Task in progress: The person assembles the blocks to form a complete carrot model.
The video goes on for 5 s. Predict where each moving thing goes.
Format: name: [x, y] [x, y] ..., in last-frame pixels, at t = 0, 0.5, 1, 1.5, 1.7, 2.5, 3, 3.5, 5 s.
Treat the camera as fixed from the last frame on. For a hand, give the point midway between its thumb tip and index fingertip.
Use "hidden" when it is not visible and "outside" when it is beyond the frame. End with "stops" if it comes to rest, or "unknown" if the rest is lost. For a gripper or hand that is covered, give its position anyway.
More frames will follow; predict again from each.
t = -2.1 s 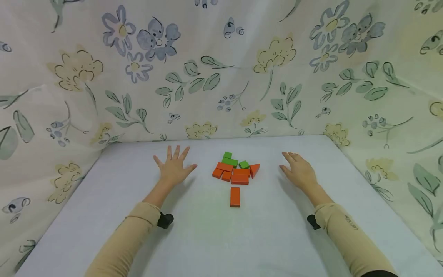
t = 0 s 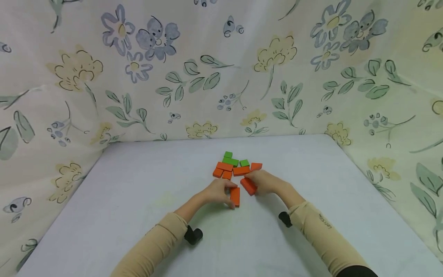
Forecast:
orange rectangular block: [248, 186] [246, 191] [240, 194] stops
orange rectangular block: [242, 171] [242, 171] [242, 171] [242, 171] [242, 171] [240, 171] [240, 175] [248, 185] [246, 194]
right hand: [250, 187] [246, 193] [239, 197] [237, 197] [237, 197] [244, 171] [246, 178] [248, 184] [244, 196]

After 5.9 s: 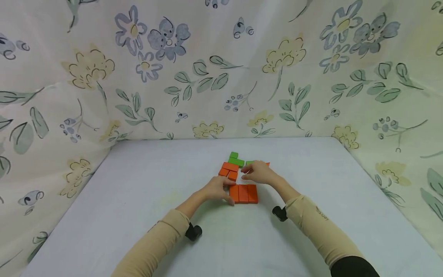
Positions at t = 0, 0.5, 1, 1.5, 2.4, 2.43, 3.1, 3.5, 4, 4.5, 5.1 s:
small orange square block: [232, 175] [232, 176] [242, 177] [244, 179] [240, 209] stops
right hand: [241, 177] [233, 177] [243, 178] [245, 181] [242, 212] [242, 212] [242, 211] [242, 203] [230, 173] [226, 175] [227, 175]

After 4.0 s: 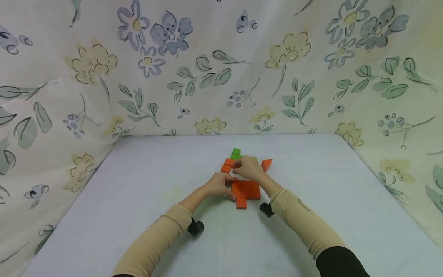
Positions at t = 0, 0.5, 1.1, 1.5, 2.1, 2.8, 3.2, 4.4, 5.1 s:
small orange square block: [226, 168] [225, 168] [225, 168] [229, 166] [250, 174] [253, 204] stops
right hand: [232, 170] [229, 172] [229, 172] [232, 170] [251, 177] [256, 206] [254, 208] [249, 200] [239, 165]

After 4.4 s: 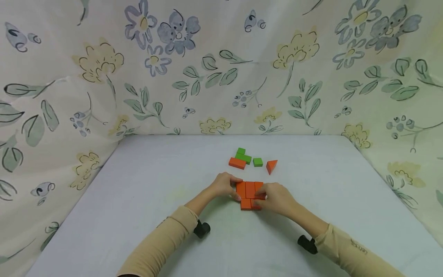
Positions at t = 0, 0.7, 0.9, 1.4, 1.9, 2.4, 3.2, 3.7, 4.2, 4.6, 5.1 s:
orange rectangular block: [237, 163] [237, 164] [237, 163] [237, 167] [238, 167] [246, 170] [256, 178] [258, 199] [252, 220] [250, 217] [251, 215]
right hand: [255, 201] [244, 166] [240, 165] [241, 170] [243, 170] [250, 172] [262, 181] [264, 203] [257, 222] [256, 220] [257, 218]

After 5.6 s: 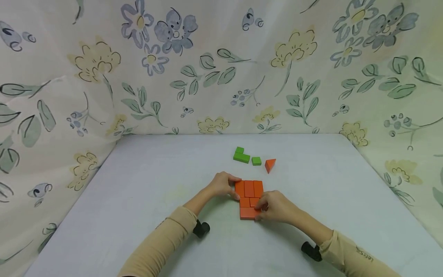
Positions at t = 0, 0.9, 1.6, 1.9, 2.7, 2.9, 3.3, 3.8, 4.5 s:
orange triangular block: [270, 165] [270, 165] [270, 165] [270, 163] [269, 171] [269, 172] [265, 181] [259, 192] [253, 218]
right hand: [255, 217] [256, 216] [271, 168] [271, 166] [273, 172] [274, 174] [271, 183] [264, 195] [258, 220]

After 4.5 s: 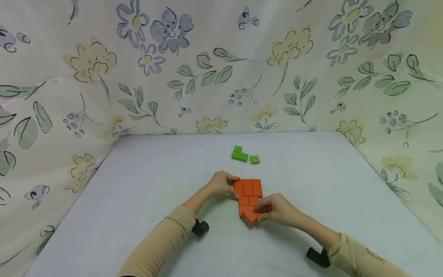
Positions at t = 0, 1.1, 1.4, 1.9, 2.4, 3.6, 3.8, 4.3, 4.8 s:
right hand: [256, 219] [254, 222] [255, 221] [255, 221] [256, 220] [259, 176] [253, 167] [247, 157] [245, 158]

